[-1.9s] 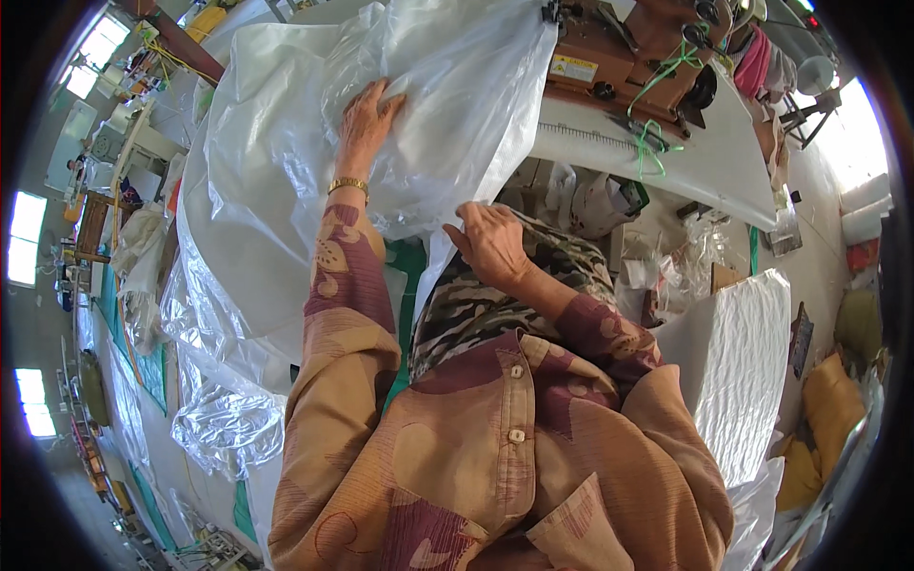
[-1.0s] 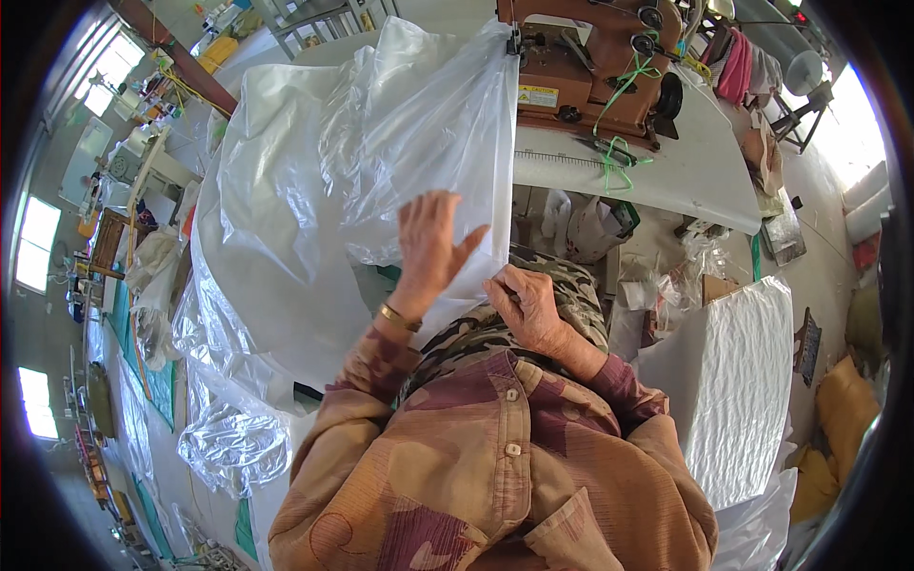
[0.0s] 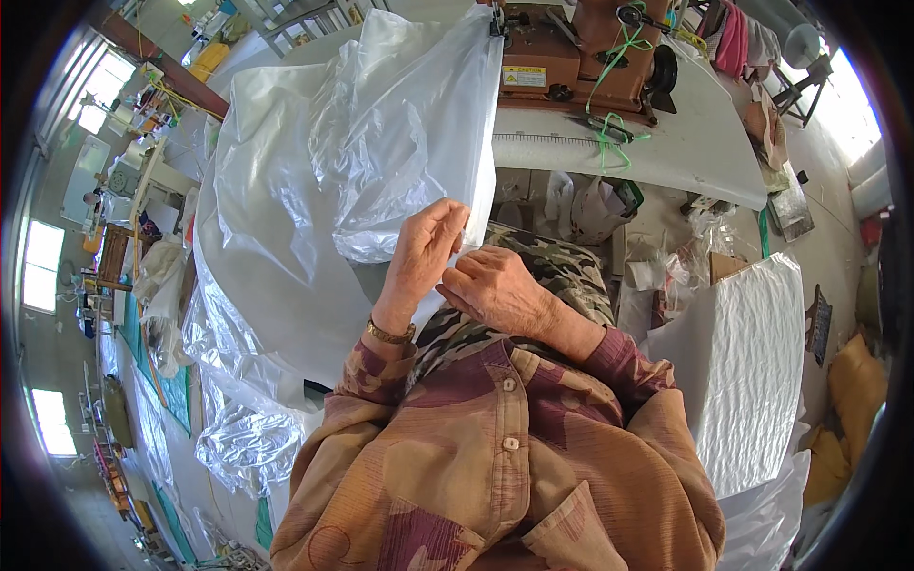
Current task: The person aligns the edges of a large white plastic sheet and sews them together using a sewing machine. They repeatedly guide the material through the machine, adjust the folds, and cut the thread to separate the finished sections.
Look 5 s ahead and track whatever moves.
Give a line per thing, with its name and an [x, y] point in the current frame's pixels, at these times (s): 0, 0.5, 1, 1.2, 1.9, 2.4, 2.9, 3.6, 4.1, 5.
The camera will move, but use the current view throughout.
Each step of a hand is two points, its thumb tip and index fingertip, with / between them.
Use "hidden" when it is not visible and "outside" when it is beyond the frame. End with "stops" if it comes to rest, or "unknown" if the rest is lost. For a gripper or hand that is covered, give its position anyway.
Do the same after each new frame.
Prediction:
white plastic sheet with clear liner: [411, 146] [394, 121] [393, 151] [407, 148] [412, 115] [398, 111] [407, 132] [429, 166] [418, 158] [414, 154]
left hand: [468, 222]/[467, 226] [418, 185]/[418, 167] [461, 227]/[456, 196] [490, 229]/[492, 207] [484, 132]/[486, 121] [483, 73]/[482, 56] [368, 143]/[355, 133] [358, 150]/[347, 134] [427, 213]/[417, 202] [404, 247]/[387, 216]
right hand: [446, 293]/[456, 284] [379, 236]/[377, 211] [456, 163]/[455, 167] [493, 95]/[497, 110] [489, 96]/[499, 116] [495, 91]/[500, 106] [478, 128]/[483, 136] [539, 275]/[544, 288] [471, 182]/[468, 187] [417, 229]/[414, 240]

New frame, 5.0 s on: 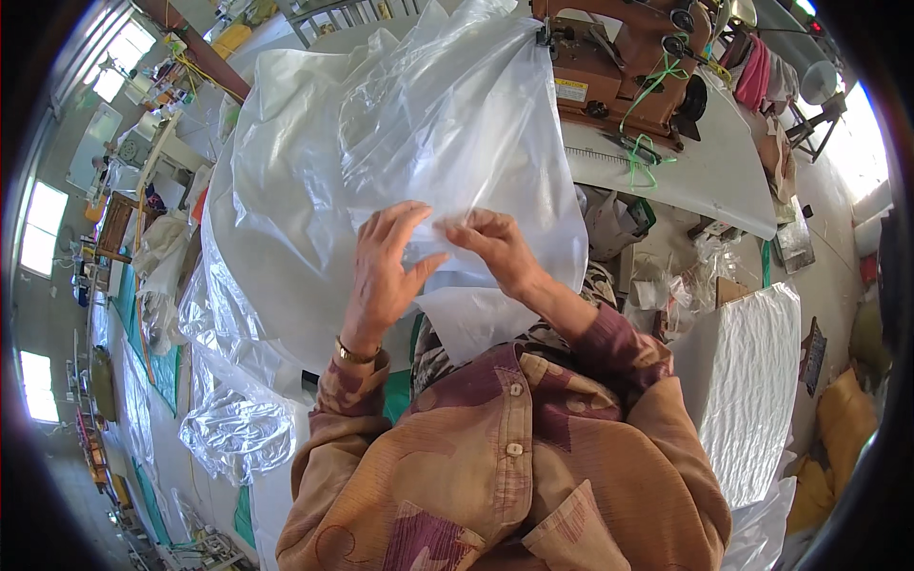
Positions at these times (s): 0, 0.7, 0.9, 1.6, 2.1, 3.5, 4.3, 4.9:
white plastic sheet with clear liner: [457, 150] [456, 157] [459, 152] [463, 151] [467, 157] [449, 151] [446, 150] [466, 117]
left hand: [439, 243]/[427, 208] [450, 299]/[438, 277] [438, 262]/[429, 248] [428, 226]/[421, 240] [494, 240]/[478, 229] [514, 256]/[510, 252] [489, 264]/[501, 231] [517, 232]/[530, 218]
right hand: [452, 226]/[447, 237] [505, 187]/[485, 192] [488, 215]/[475, 220] [485, 227]/[486, 238] [470, 283]/[480, 285] [493, 318]/[514, 320] [509, 171]/[500, 180] [530, 97]/[535, 115]

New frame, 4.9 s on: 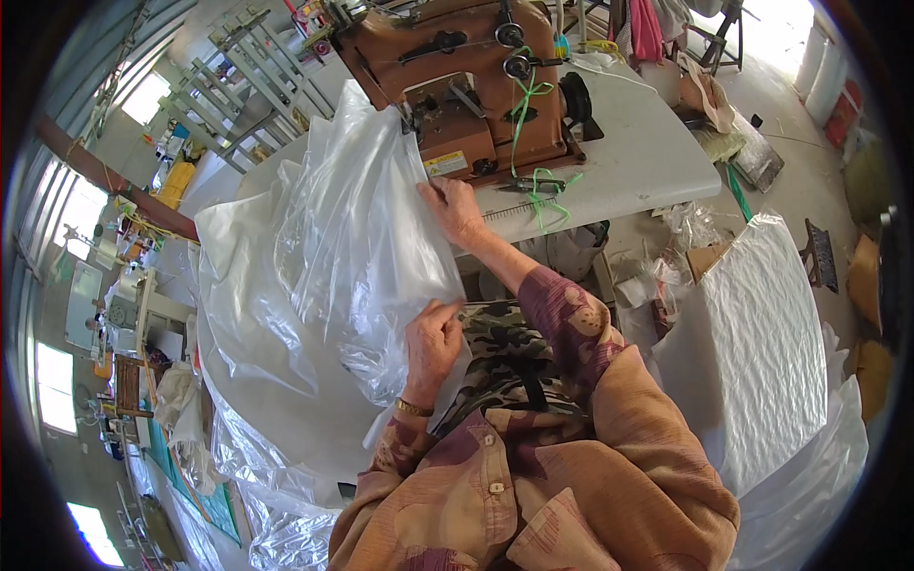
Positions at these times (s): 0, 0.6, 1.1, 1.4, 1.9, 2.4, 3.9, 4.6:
white plastic sheet with clear liner: [368, 236] [358, 215] [348, 223] [355, 260] [378, 283] [383, 271] [430, 248] [430, 248]
left hand: [452, 320]/[460, 302] [415, 198]/[419, 188] [411, 212]/[388, 179] [406, 341]/[379, 320] [418, 347]/[391, 328] [460, 370]/[446, 352] [550, 397]/[562, 385] [431, 539]/[518, 382]
right hand: [417, 187]/[433, 199] [424, 179]/[427, 189] [436, 169]/[433, 189] [451, 233]/[436, 244] [527, 283]/[536, 266] [543, 310]/[550, 312] [527, 344]/[537, 339] [689, 420]/[661, 379]

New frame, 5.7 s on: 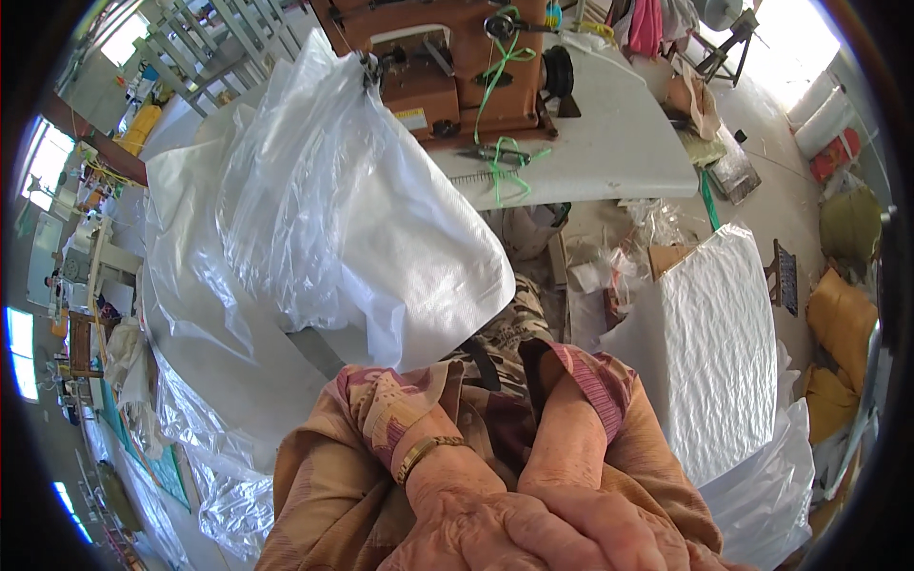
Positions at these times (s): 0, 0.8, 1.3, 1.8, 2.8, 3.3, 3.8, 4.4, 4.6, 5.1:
white plastic sheet with clear liner: [357, 207] [357, 207] [357, 207] [357, 207] [322, 220] [310, 228] [325, 235] [340, 248] [339, 255] [334, 267]
right hand: [689, 558]/[669, 551] outside/[641, 533] outside/[646, 531] [678, 550]/[678, 467] [388, 162]/[386, 164] [317, 213]/[310, 229] [379, 304]/[369, 297] [390, 383]/[383, 361] [398, 375]/[400, 363] [369, 388]/[386, 367]

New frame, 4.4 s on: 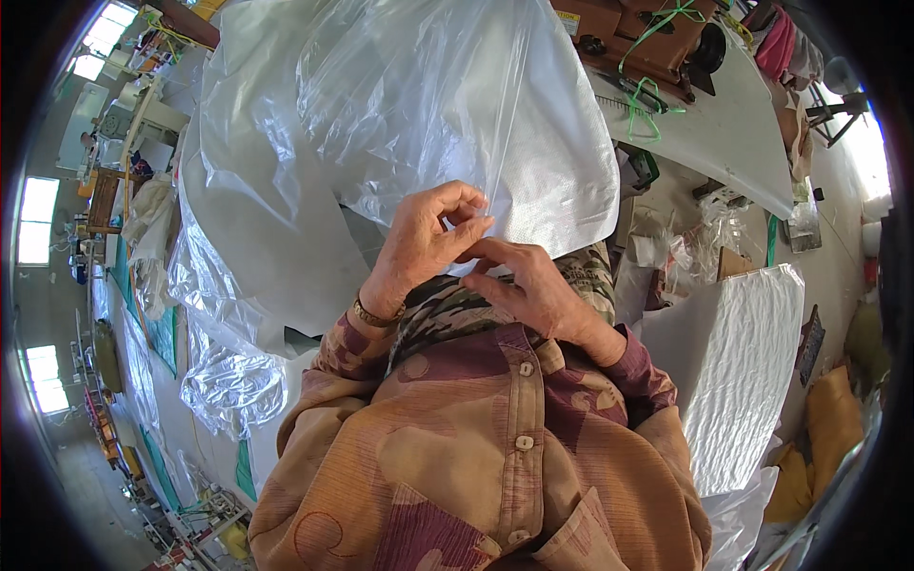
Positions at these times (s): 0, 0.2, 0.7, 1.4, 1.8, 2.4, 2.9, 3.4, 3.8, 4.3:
white plastic sheet with clear liner: [457, 114] [454, 122] [448, 131] [446, 161] [448, 153] [459, 120] [469, 121] [452, 135] [451, 142] [449, 145]
left hand: [489, 219]/[480, 209] [485, 213]/[482, 213] [503, 214]/[494, 185] [482, 284]/[502, 239] [483, 261]/[487, 247] [500, 227]/[499, 218] [519, 232]/[511, 228] [521, 264]/[521, 256] [510, 284]/[526, 274] [515, 287]/[537, 270]
right hand: [464, 281]/[462, 253] [477, 273]/[480, 261] [441, 279]/[460, 262] [507, 279]/[494, 277] [497, 299]/[500, 273] [548, 148]/[546, 133] [589, 197]/[579, 195] [580, 211]/[563, 205] [550, 253]/[527, 259] [556, 260]/[533, 277]

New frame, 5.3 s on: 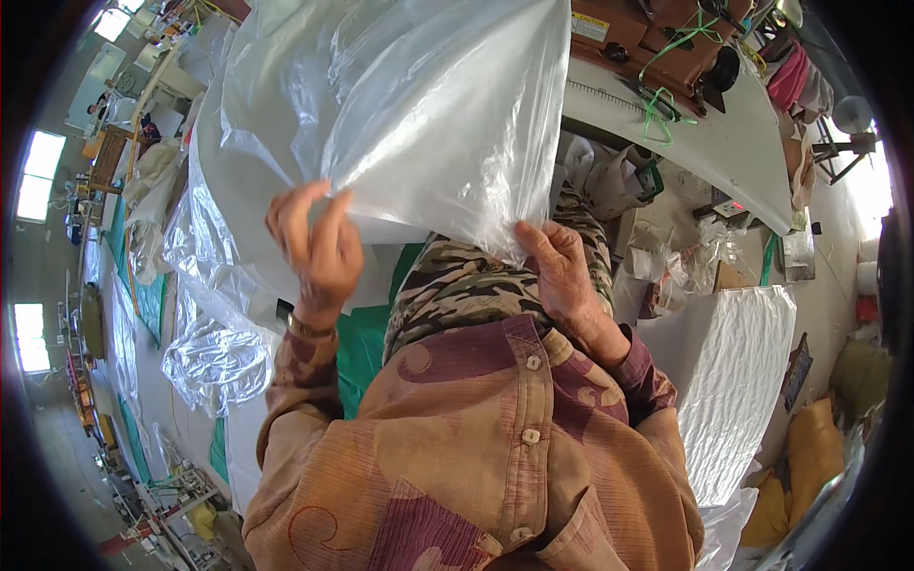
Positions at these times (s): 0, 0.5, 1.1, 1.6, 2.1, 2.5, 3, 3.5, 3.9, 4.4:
white plastic sheet with clear liner: [443, 114] [457, 80] [454, 81] [443, 111] [447, 111] [446, 66] [453, 47] [463, 19] [444, 7] outside
left hand: [345, 222]/[348, 201] [507, 220]/[541, 210] [500, 222]/[503, 203] [487, 227]/[486, 197] [524, 336]/[544, 307] [491, 231]/[499, 227] [497, 214]/[505, 214] [523, 109]/[524, 112] [545, 28]/[548, 33] [555, 8]/[551, 8]
right hand: [520, 226]/[505, 240] [509, 235]/[509, 245] [510, 256]/[524, 256] [506, 260]/[527, 255] [513, 201]/[500, 211] [506, 180]/[496, 196] [546, 33]/[553, 53] [548, 30]/[551, 48] [562, 21]/[569, 34] [572, 18]/outside

